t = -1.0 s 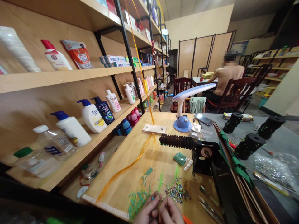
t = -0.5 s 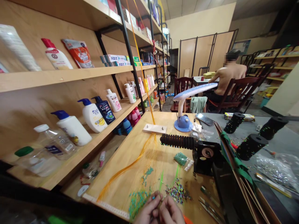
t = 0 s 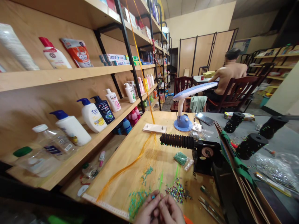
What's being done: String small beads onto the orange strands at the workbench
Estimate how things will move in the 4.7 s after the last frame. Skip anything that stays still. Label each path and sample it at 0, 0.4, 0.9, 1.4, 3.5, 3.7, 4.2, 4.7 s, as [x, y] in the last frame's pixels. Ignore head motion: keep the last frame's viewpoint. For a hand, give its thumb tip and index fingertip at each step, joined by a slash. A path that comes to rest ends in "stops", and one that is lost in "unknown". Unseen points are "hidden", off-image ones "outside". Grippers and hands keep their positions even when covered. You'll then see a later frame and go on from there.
small blue bead: [153, 197] [150, 191] [148, 187] [145, 184] [147, 177] [147, 177] [148, 176] [149, 175]
left hand: [160, 196]/[158, 192] [156, 190]/[154, 187] [155, 185]/[153, 184] [150, 182]/[151, 180] [152, 175]/[153, 174] [153, 175]/[154, 174] unknown
right hand: [160, 201]/[159, 208] [158, 199]/[157, 203] [157, 194]/[156, 197] [153, 189]/[154, 193] [156, 184]/[157, 182] [156, 181]/[157, 187] unknown

